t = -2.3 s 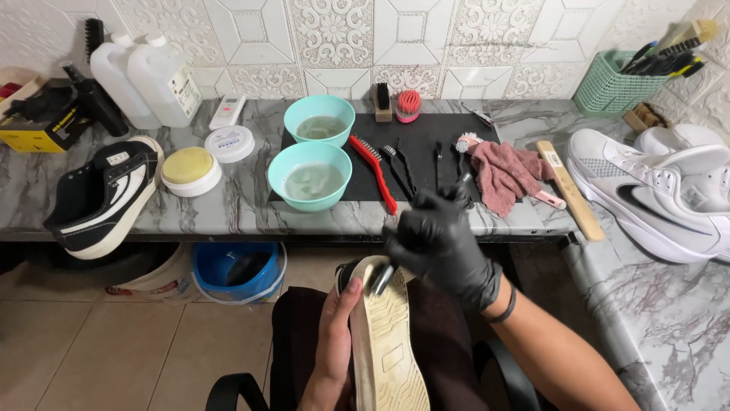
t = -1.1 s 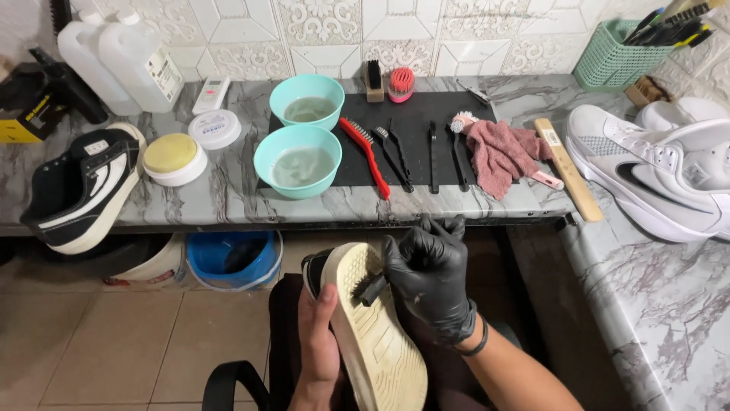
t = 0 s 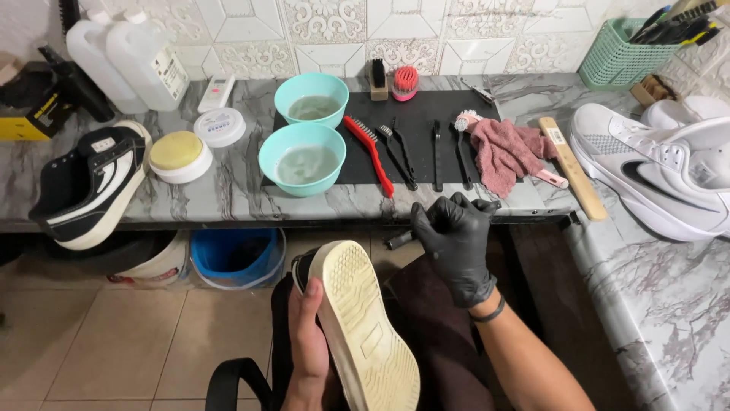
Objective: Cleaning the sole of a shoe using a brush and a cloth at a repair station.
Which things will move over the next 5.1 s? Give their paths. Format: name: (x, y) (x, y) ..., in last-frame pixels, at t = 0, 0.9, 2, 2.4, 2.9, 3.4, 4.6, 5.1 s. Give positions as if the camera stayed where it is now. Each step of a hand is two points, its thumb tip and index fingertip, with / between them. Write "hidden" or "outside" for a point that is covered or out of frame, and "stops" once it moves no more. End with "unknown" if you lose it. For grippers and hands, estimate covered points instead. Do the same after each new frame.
black sneaker with cream sole: (363, 331) (371, 325) (372, 326) (366, 319) (364, 314) (373, 320) (354, 306) (357, 311)
small black brush: (439, 225) (404, 256) (406, 242) (431, 152) (417, 152) stops
pink cloth: (508, 152) (508, 152) (508, 152) (508, 152) (535, 126) (403, 281) (378, 291) (381, 270)
left hand: (313, 276)/(330, 257) (337, 272)/(342, 291) (336, 273)/(337, 288) (336, 279)/(345, 260) (337, 269)/(348, 261) (355, 271)/(362, 250) (342, 268)/(343, 252) (353, 281)/(352, 264)
right hand: (413, 204)/(441, 236) (392, 225)/(422, 258) (385, 218)/(413, 246) (435, 148)/(438, 128) (570, 110)/(572, 99) (438, 295)/(430, 248) (381, 307)/(376, 272) (386, 310)/(372, 252)

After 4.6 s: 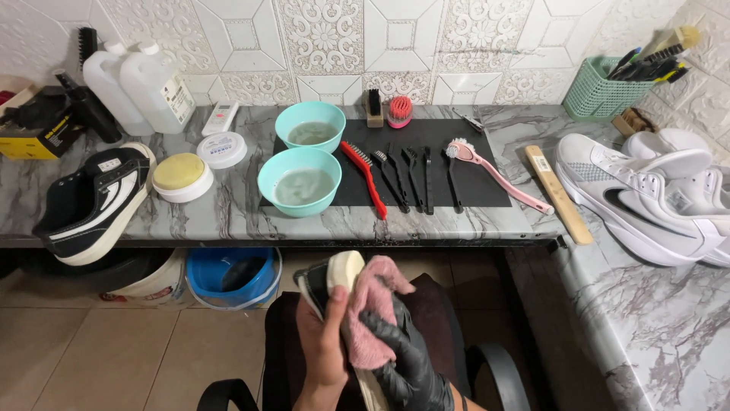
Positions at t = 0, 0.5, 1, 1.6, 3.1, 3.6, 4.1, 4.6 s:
black sneaker with cream sole: (348, 325) (351, 330) (358, 336) (335, 327) (355, 311) (355, 308) (353, 305) (342, 303)
small black brush: (413, 179) (413, 179) (413, 179) (413, 179) (413, 179) (410, 165) (411, 163) (327, 162)
pink cloth: (372, 311) (374, 289) (373, 290) (355, 319) (489, 172) stops
left hand: (337, 288)/(339, 272) (348, 300)/(348, 284) (356, 300)/(356, 279) (317, 283)/(317, 263) (318, 285)/(329, 273) (324, 291)/(331, 277) (321, 287)/(330, 277) (306, 284)/(315, 274)
right hand: (374, 326)/(370, 292) (378, 328)/(366, 272) (374, 328)/(369, 272) (364, 362)/(356, 332) (416, 174)/(420, 168) (398, 168)/(411, 168) (409, 167)/(421, 157) (324, 168)/(296, 174)

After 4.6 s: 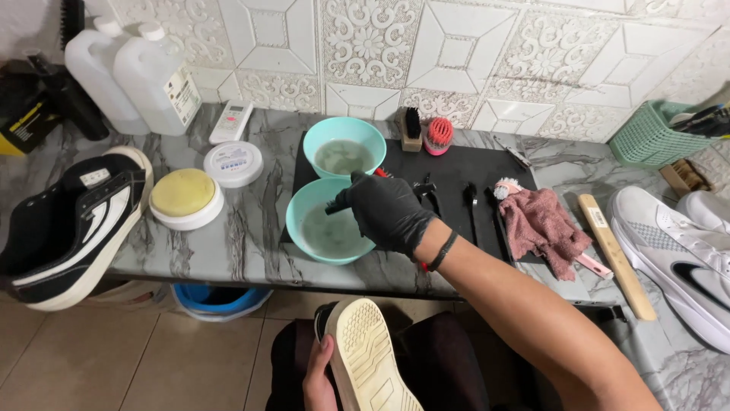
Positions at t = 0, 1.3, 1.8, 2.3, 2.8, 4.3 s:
black sneaker with cream sole: (370, 363) outside outside outside outside outside
small black brush: (365, 196) (519, 332) (472, 339) (468, 330) (458, 263) (456, 339)
left hand: (330, 338)/(337, 321) (326, 388)/(350, 360) (350, 384)/(358, 361) (354, 375)/(372, 351) (332, 375)/(368, 352) (365, 383)/(388, 363)
right hand: (363, 205)/(329, 208) (503, 340)/(507, 355) (432, 366)/(453, 371) (427, 349)/(459, 372) (412, 262)/(426, 273) (446, 315)/(481, 353)

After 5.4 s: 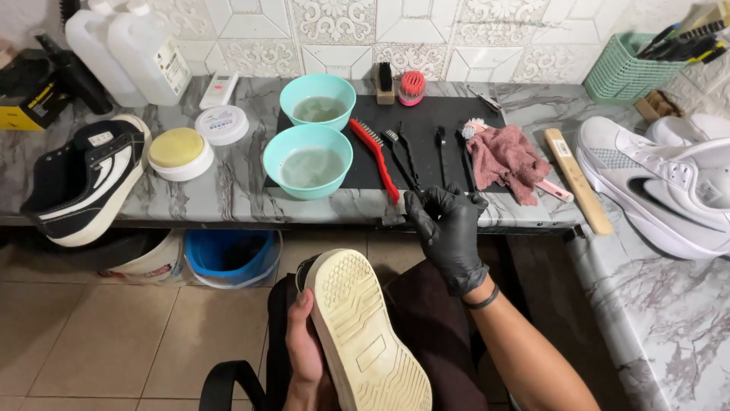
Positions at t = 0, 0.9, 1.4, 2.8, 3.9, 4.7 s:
black sneaker with cream sole: (363, 337) (351, 334) (345, 331) (366, 342) (357, 329) (364, 320)
small black brush: (439, 209) (375, 160) (350, 172) (396, 270) (434, 211) (420, 164)
pink cloth: (505, 160) (505, 160) (505, 160) (505, 160) (505, 160) (549, 120)
left hand: (307, 296)/(338, 279) (293, 294)/(326, 275) (295, 285)/(319, 275) (330, 281)/(354, 270) (321, 281)/(338, 276) (331, 274)/(346, 265)
right hand: (411, 197)/(426, 221) (371, 170)/(365, 151) (343, 177)/(347, 174) (384, 263)/(386, 259) (415, 212)/(417, 212) (573, 124)/(575, 110)

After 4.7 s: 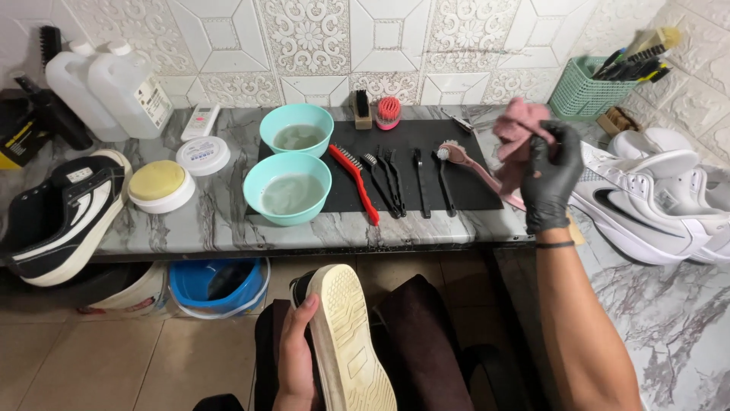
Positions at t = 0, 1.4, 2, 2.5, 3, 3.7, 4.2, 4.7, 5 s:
black sneaker with cream sole: (347, 344) (356, 367) (358, 364) (358, 371) (357, 362) (334, 324) (329, 318) (323, 319) (318, 313)
small black brush: (395, 180) (395, 180) (395, 180) (395, 180) (395, 180) (396, 172) (369, 126) (324, 128) (327, 160)
pink cloth: (518, 139) (358, 331) (378, 292) (384, 288) (477, 151) (465, 173) stops
left hand: (312, 298)/(327, 288) (328, 315)/(346, 294) (319, 317)/(339, 296) (304, 322)/(334, 306) (299, 323)/(328, 304) (292, 304)/(302, 295) (293, 300)/(303, 293) (287, 308)/(299, 297) (275, 296)/(291, 286)
right hand: (540, 143)/(540, 130) (367, 345)/(359, 313) (384, 294)/(381, 273) (389, 292)/(377, 265) (482, 158)/(482, 134) (390, 172)/(404, 164) (374, 131)/(377, 124) (323, 129)/(316, 132) (317, 173)/(307, 168)

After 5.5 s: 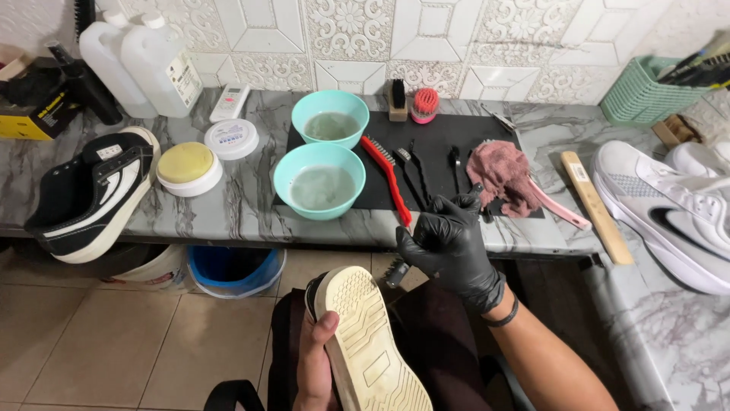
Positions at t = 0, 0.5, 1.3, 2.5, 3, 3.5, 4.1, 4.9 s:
black sneaker with cream sole: (367, 346) (392, 370) (393, 374) (399, 371) (397, 369) (390, 365) (390, 372) (366, 361)
small black brush: (431, 236) (450, 271) (456, 274) (444, 287) (435, 297) (427, 313) (441, 303) (401, 181)
left hand: (333, 313)/(343, 282) (357, 333)/(370, 294) (358, 319)/(375, 299) (360, 313)/(380, 294) (358, 309)/(371, 291) (347, 310)/(354, 316) (351, 313)/(359, 294) (320, 319)/(331, 289)
right hand: (399, 227)/(431, 251) (415, 255)/(447, 278) (415, 252)/(447, 278) (409, 270)/(439, 293) (403, 277)/(436, 302) (399, 288)/(427, 317) (405, 289)/(426, 310) (382, 186)/(386, 177)

